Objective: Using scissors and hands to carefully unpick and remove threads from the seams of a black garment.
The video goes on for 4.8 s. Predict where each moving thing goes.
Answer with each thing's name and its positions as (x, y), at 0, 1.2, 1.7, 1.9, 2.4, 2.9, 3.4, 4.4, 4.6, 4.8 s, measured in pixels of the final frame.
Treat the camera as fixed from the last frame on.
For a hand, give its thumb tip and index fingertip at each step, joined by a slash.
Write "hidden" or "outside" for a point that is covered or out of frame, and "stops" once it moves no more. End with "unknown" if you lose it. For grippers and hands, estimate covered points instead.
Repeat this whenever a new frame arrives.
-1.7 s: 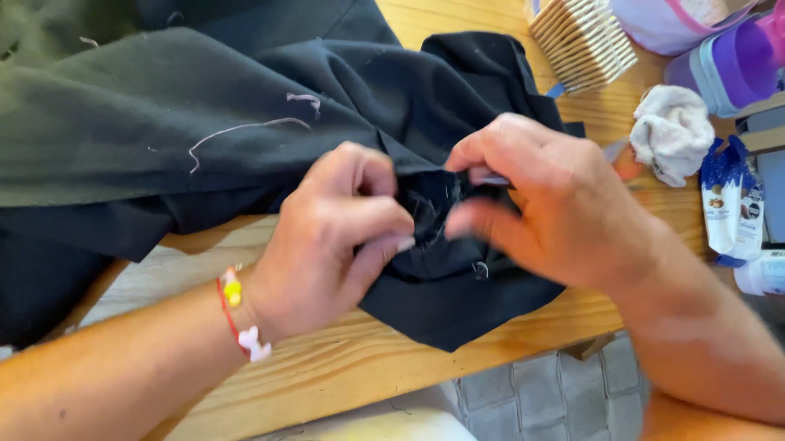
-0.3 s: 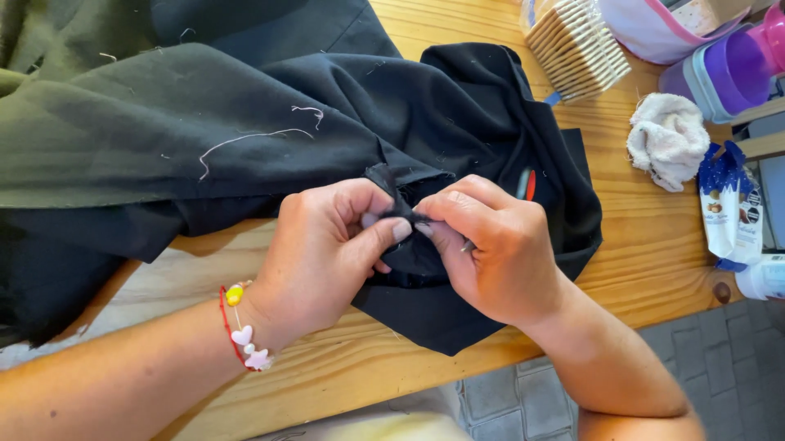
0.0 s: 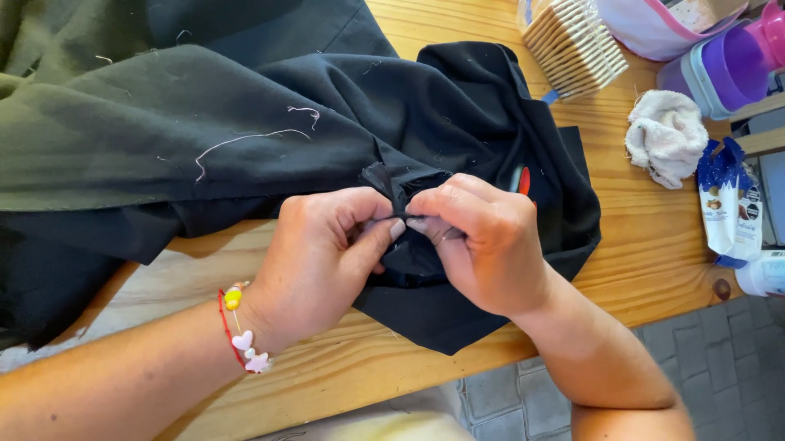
scissors with red and black handles: (505, 200) hidden (559, 211) (557, 210) (573, 214) (571, 215) (570, 218) (516, 195) (521, 187) (498, 212)
left hand: (397, 226)/(379, 248) (394, 219)/(383, 230) (394, 220)/(379, 234) (395, 221)/(383, 235) (395, 223)/(384, 236) (396, 225)/(385, 239) (396, 231)/(387, 247) (400, 232)/(387, 252) (399, 230)/(391, 244) (440, 234)/(389, 220)
right hand: (427, 209)/(415, 214) (495, 183)/(463, 153) (441, 210)/(443, 222) (444, 215)/(458, 228) (432, 211)/(460, 230) (461, 214)/(461, 237) (456, 219)/(455, 243) (470, 201)/(441, 204) (485, 180)/(474, 185) (458, 216)/(451, 216)

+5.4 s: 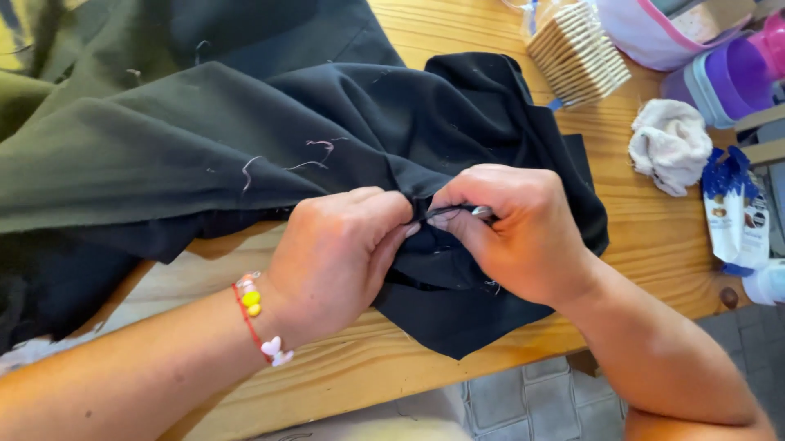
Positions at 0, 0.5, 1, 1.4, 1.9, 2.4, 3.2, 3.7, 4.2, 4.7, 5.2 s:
black garment: (331, 162) (333, 145) (330, 156) stops
scissors with red and black handles: (491, 213) (502, 185) (564, 203) (588, 232) (557, 202) (524, 234) (524, 229) (535, 234) (587, 239) stops
left hand: (409, 222)/(387, 239) (432, 241)/(415, 249) (417, 252)/(392, 257) (415, 253)/(392, 261) (412, 246)/(391, 253) (418, 244)/(409, 243) (410, 246)/(410, 257) (414, 242)/(406, 250) (403, 246)/(411, 240) (398, 244)/(414, 246) (399, 248)/(416, 251)
right hand: (440, 210)/(436, 212) (458, 195)/(447, 195) (485, 189)/(488, 99) (472, 227)/(483, 244) (481, 219)/(456, 229) (447, 230)/(442, 238) (436, 238)/(439, 242) (444, 235)/(442, 244) (441, 233)/(476, 246) (434, 231)/(469, 247) (465, 225)/(477, 260)

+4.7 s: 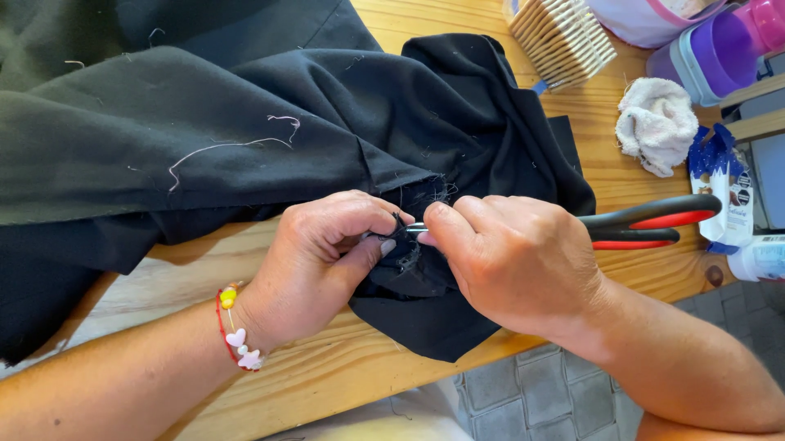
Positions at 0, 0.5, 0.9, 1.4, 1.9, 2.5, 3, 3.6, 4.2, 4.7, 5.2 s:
black garment: (300, 153) (301, 153) (301, 151) (302, 152) (302, 151) (301, 151) (300, 150) (299, 140) (322, 123) (357, 147) (325, 152)
scissors with red and black handles: (574, 228) (576, 227) (571, 212) (476, 219) (522, 180) (521, 235) (527, 215) (558, 199) (646, 197) (719, 214) (709, 207)
left hand: (381, 239)/(397, 242) (382, 244)/(399, 247) (377, 240)/(397, 240) (366, 246)/(400, 233) (401, 241)/(380, 261) (395, 208)/(365, 246) (402, 234)/(391, 245) (363, 180)/(375, 188) (413, 222)/(454, 192) (361, 362)/(372, 355) (173, 293)/(175, 292)
right hand: (418, 225)/(454, 240) (450, 217)/(464, 253) (449, 205)/(465, 206) (434, 225)/(430, 225) (443, 193)/(440, 209) (407, 308)/(420, 235) (466, 215)/(446, 224) (504, 182)/(513, 209) (645, 106)/(638, 142) outside outside

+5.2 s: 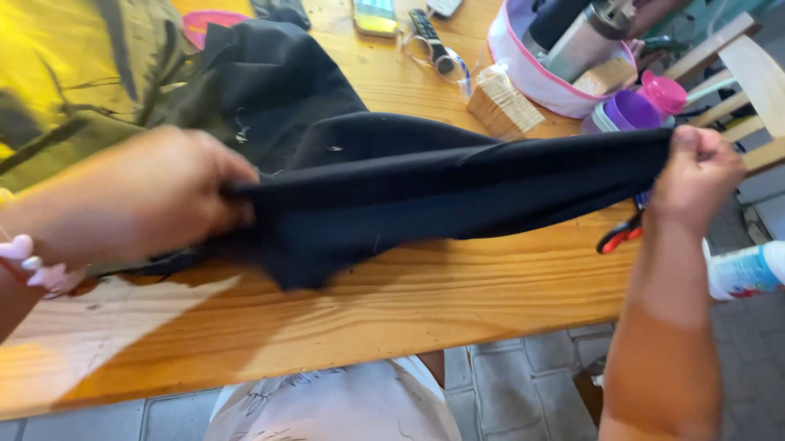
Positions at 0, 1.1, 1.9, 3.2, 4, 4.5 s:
black garment: (331, 165) (259, 144) (329, 180) (319, 202) (320, 204) (320, 196)
scissors with red and black handles: (640, 218) hidden (456, 259) (450, 282) (463, 300) (456, 290)
left hand: (235, 218)/(235, 223) (154, 104)/(198, 122) (353, 275)/(370, 267) (371, 303)/(365, 310) (342, 277)/(318, 290) (357, 273)/(351, 267)

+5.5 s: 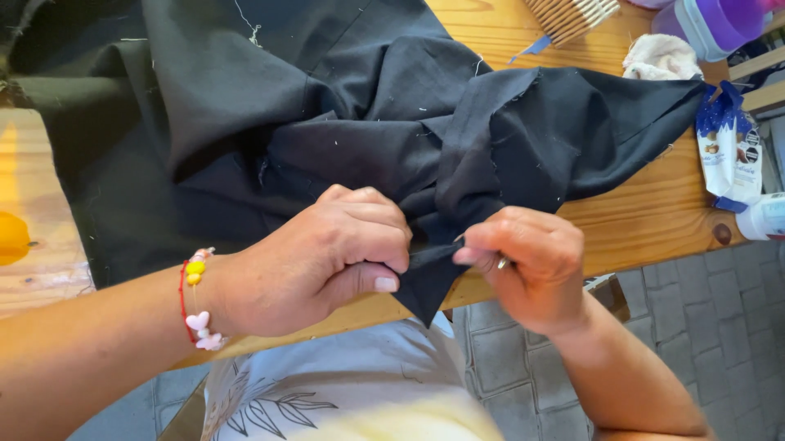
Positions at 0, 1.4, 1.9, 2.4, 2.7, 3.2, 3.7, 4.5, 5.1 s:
black garment: (329, 135) (341, 111) (372, 134) (371, 143) (369, 145) (368, 145) (369, 146) (386, 144) (383, 145)
scissors with red and black handles: (505, 260) (527, 204) (615, 282) (611, 289) (614, 293) (624, 296) (613, 306) (562, 297) (575, 290)
left hand: (402, 276)/(389, 288) (455, 264)/(456, 271) (456, 263)/(463, 260) (459, 268)/(462, 266) (460, 271)/(453, 277) (463, 279)/(468, 281) (456, 278)/(456, 279) (480, 327)/(449, 336) (470, 312)/(449, 302)
right hand: (457, 249)/(466, 256) (494, 190)/(484, 176) (528, 267)/(501, 245) (509, 269)/(528, 280) (510, 275)/(519, 279) (516, 281)/(513, 282) (521, 298)/(511, 293) (506, 313)/(497, 328) (503, 304)/(503, 312)

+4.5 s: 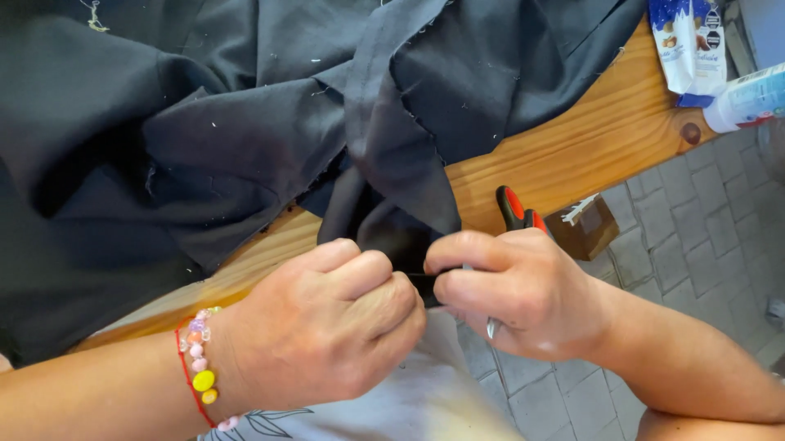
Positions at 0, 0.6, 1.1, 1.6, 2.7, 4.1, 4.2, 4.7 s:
black garment: (270, 123) (266, 125) (267, 126) (266, 125) (263, 118) (255, 116) stops
scissors with red and black handles: (509, 251) (521, 240) (537, 220) (527, 217) (509, 187) (525, 179) (548, 178) (570, 181)
left hand: (416, 308)/(391, 322) (402, 295)/(384, 286) (384, 260)/(383, 264) (435, 304)/(440, 293) (381, 296)/(397, 298) (372, 278)/(387, 267) (364, 283)/(381, 288) (361, 319)/(355, 317)
right hand: (453, 281)/(447, 298) (449, 271)/(451, 279) (492, 224)/(463, 228) (489, 238)/(492, 240) (449, 211)/(451, 206) (483, 226)/(436, 206) (480, 225)/(447, 196) (504, 236)/(466, 220)

